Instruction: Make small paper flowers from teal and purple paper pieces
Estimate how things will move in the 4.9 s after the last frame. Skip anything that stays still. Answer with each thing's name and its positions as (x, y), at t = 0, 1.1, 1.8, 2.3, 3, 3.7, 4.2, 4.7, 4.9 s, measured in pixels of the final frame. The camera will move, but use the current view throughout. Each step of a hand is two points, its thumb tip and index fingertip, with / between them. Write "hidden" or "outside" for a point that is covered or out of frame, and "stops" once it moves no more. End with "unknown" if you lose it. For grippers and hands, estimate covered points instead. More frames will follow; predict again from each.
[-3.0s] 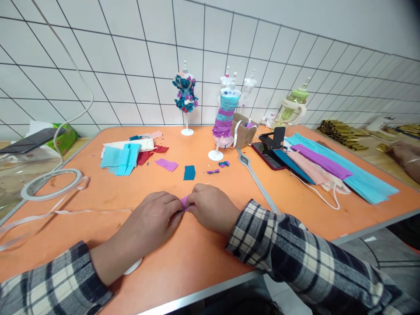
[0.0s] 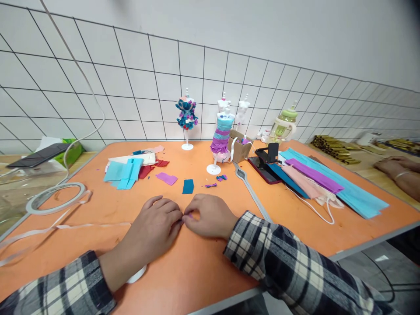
teal paper piece: (188, 186) (181, 205) (180, 206) (180, 207) (181, 208) (182, 212) (183, 212) (185, 213) hidden

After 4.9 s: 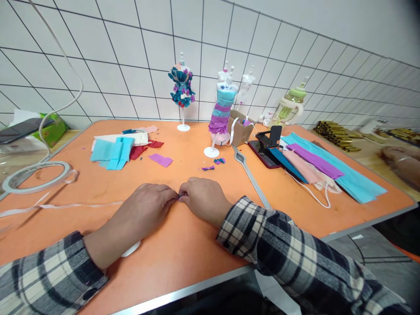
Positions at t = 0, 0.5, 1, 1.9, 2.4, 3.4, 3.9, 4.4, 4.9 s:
purple paper piece: (180, 198) (179, 199) (176, 199) (171, 188) (169, 177) (179, 185) (177, 186) (174, 212) (180, 216)
left hand: (169, 200)/(176, 201) (170, 199)/(176, 202) (176, 197)/(177, 198) (173, 190)/(170, 198) (169, 181)/(168, 186) (170, 191)/(175, 196) (168, 188)/(173, 192) (155, 206)/(169, 209) (168, 212)/(175, 216)
right hand: (179, 198)/(181, 197) (179, 198)/(183, 199) (180, 196)/(182, 196) (203, 180)/(203, 182) (169, 189)/(165, 198) (168, 190)/(172, 192) (166, 191)/(173, 190) (169, 207)/(187, 190) (177, 206)/(175, 209)

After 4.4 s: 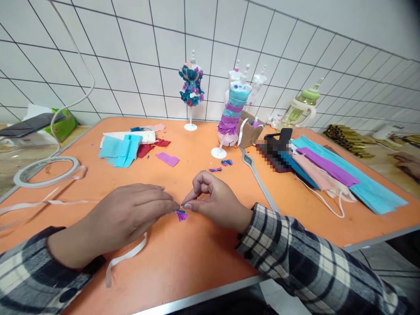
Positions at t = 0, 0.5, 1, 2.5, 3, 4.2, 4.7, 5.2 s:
purple paper piece: (182, 214) (187, 218) (179, 197) (182, 189) (179, 200) (188, 198) (188, 198) hidden
teal paper piece: (180, 212) (185, 215) hidden (179, 196) (178, 200) (188, 198) (188, 198) hidden
left hand: (163, 207)/(177, 212) (175, 214)/(182, 218) (173, 200)/(171, 208) (182, 194)/(179, 201) (177, 207)/(175, 220) unknown
right hand: (178, 210)/(196, 192) (185, 208)/(182, 211) (184, 199)/(178, 202) (176, 194)/(184, 195) (170, 207)/(175, 196) (192, 195)/(187, 181) (198, 181)/(193, 173) (176, 199)/(164, 191)

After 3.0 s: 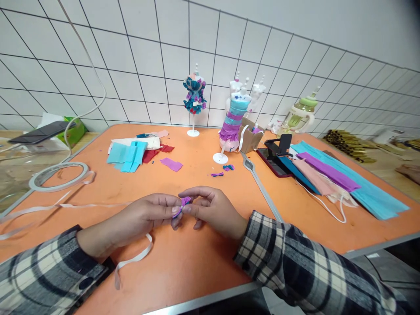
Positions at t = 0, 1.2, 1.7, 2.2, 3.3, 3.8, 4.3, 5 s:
purple paper piece: (183, 204) (192, 202) (192, 202) hidden (194, 194) (192, 204) (185, 179) (190, 183)
teal paper piece: (182, 203) (192, 202) (192, 202) hidden (193, 194) (189, 188) (184, 182) (188, 185)
small thread snips: hidden hidden hidden (179, 198) (218, 194) (205, 195) (197, 188) (193, 191)
right hand: (176, 210)/(180, 199) (195, 199)/(191, 185) (201, 185)/(196, 177) (182, 201)/(169, 194) (191, 195)/(199, 198) (190, 207)/(197, 208) (192, 193)/(190, 199) (192, 193)/(195, 204)

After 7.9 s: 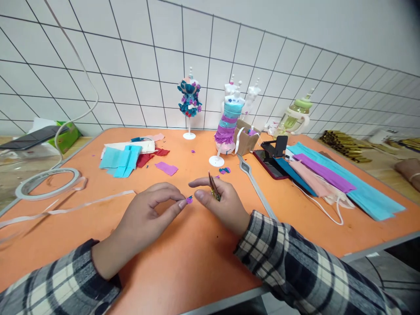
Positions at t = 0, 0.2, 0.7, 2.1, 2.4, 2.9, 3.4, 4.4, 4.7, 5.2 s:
purple paper piece: (189, 199) (189, 200) (180, 187) (188, 193) (187, 194) (188, 215) (182, 201) (183, 209) stops
small thread snips: (214, 187) (207, 192) (189, 193) (191, 194) (191, 190) (217, 175) (214, 178) (209, 189) (203, 181) (192, 194)
purple and teal paper bow: (213, 178) (213, 178) (213, 178) (213, 178) (213, 178) (211, 179) (201, 184) (190, 189) (180, 182) (187, 189)
left hand: (187, 199)/(186, 206) (184, 201)/(186, 205) (179, 189)/(179, 193) (185, 195)/(186, 201) (187, 195)/(187, 199) (187, 213)/(187, 217) (179, 201)/(188, 193) (190, 197)/(191, 198) (184, 189)/(181, 189) (190, 196)/(188, 197)
right hand: (192, 193)/(189, 187) (180, 202)/(186, 198) (191, 194)/(194, 204) (187, 198)/(196, 213) (191, 190)/(195, 205) (216, 179)/(214, 175) (201, 184)/(201, 185) (188, 197)/(197, 195) (197, 184)/(194, 196) (188, 197)/(200, 208)

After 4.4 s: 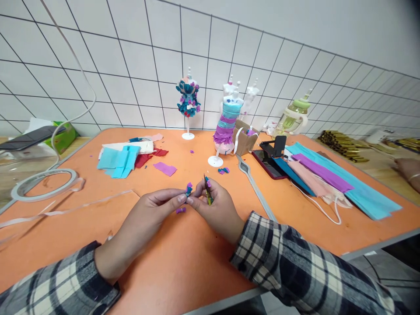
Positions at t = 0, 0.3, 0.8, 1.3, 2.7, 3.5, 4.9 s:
small thread snips: (207, 190) (202, 182) (191, 194) (190, 194) (204, 199) (205, 202) (190, 197)
purple and teal paper bow: (189, 190) (179, 183) (186, 190) (186, 189) (191, 202) (192, 204) (186, 196)
left hand: (189, 197)/(190, 198) (183, 190)/(180, 189) (188, 197)/(187, 198) (188, 196)/(187, 195) (183, 205)/(189, 206) (183, 205)/(192, 202) (189, 198)/(187, 202)
right hand: (186, 198)/(195, 196) (195, 185)/(192, 196) (187, 197)/(199, 209) (186, 197)/(198, 208) (190, 203)/(191, 203) (186, 206)/(199, 210) (187, 199)/(195, 208)

